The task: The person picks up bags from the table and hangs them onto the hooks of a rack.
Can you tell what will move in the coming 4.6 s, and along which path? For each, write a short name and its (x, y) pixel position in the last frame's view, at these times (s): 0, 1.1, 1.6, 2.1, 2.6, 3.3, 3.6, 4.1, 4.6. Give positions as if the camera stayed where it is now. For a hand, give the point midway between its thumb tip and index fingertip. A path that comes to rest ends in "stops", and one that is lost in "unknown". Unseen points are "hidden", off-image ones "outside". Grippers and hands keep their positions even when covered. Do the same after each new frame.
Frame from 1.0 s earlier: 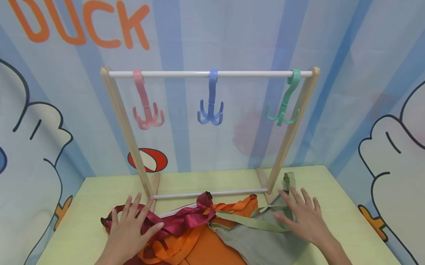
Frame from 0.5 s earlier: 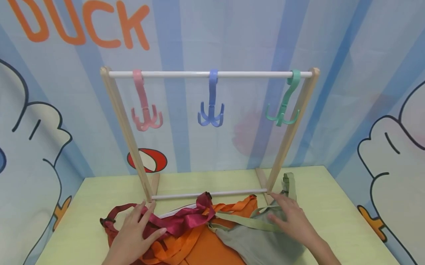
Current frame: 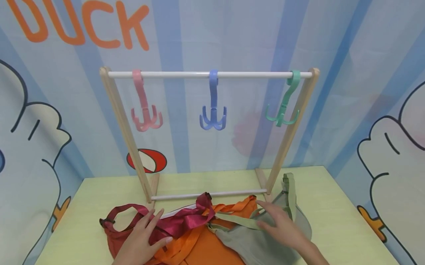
left hand: (171, 216) (179, 215) (181, 215) (182, 215) (184, 211) (184, 214) (184, 210) (188, 210) (188, 219)
right hand: (252, 205) (216, 207) (204, 207) (198, 209) (198, 205) (200, 206) (199, 206) (196, 212) (198, 213)

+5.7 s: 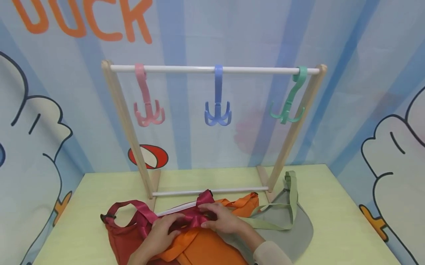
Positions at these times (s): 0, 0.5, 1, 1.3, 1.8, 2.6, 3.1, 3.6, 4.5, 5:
left hand: (185, 217) (191, 218) (192, 219) (192, 219) (193, 220) (192, 220) (191, 222) (185, 227) (179, 224) (175, 225)
right hand: (200, 209) (199, 210) (199, 211) (199, 211) (199, 211) (200, 212) (204, 216) (205, 217) (204, 218) (204, 211)

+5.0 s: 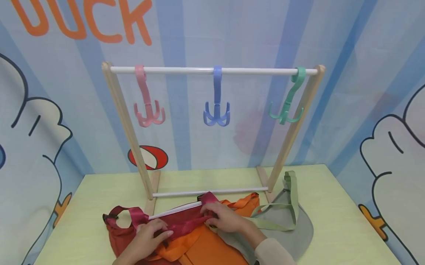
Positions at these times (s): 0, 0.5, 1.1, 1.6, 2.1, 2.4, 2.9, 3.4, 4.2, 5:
left hand: (175, 225) (176, 219) (176, 207) (174, 205) (174, 208) (174, 210) (170, 209) (168, 210) (162, 196) (159, 189)
right hand: (204, 212) (203, 208) (202, 197) (201, 193) (201, 200) (203, 201) (205, 194) (205, 193) (198, 187) (197, 181)

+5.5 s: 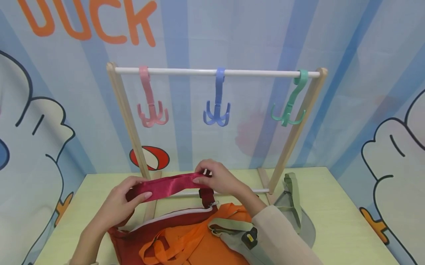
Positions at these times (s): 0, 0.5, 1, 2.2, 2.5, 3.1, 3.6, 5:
left hand: (155, 184) (152, 180) (147, 177) (145, 166) (149, 166) (146, 165) (142, 164) (145, 159)
right hand: (196, 176) (193, 175) (189, 173) (187, 161) (186, 162) (186, 163) (186, 165) (188, 155)

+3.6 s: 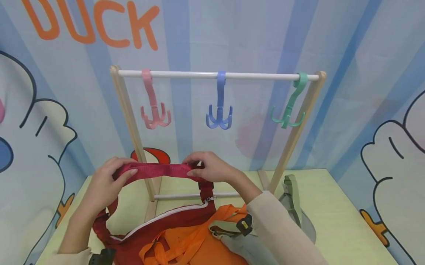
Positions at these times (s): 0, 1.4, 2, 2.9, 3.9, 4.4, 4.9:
dark red waist bag: (161, 227) (161, 227) (162, 225) (162, 221) (162, 218) stops
left hand: (143, 165) (146, 160) (146, 153) (141, 145) (141, 140) (138, 144) (131, 143)
right hand: (187, 166) (189, 156) (188, 151) (184, 142) (189, 134) (192, 133) (193, 132)

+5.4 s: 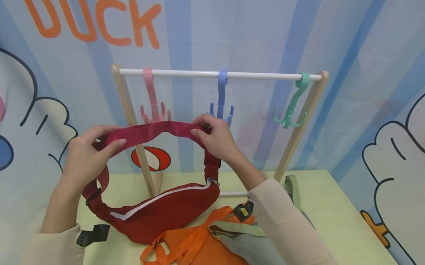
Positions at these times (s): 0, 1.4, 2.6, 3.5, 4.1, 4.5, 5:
dark red waist bag: (161, 212) (161, 191) stops
left hand: (130, 135) (132, 115) (131, 105) (132, 102) (133, 103) (134, 106) (133, 107)
right hand: (194, 129) (192, 113) (191, 108) (190, 109) (190, 111) stops

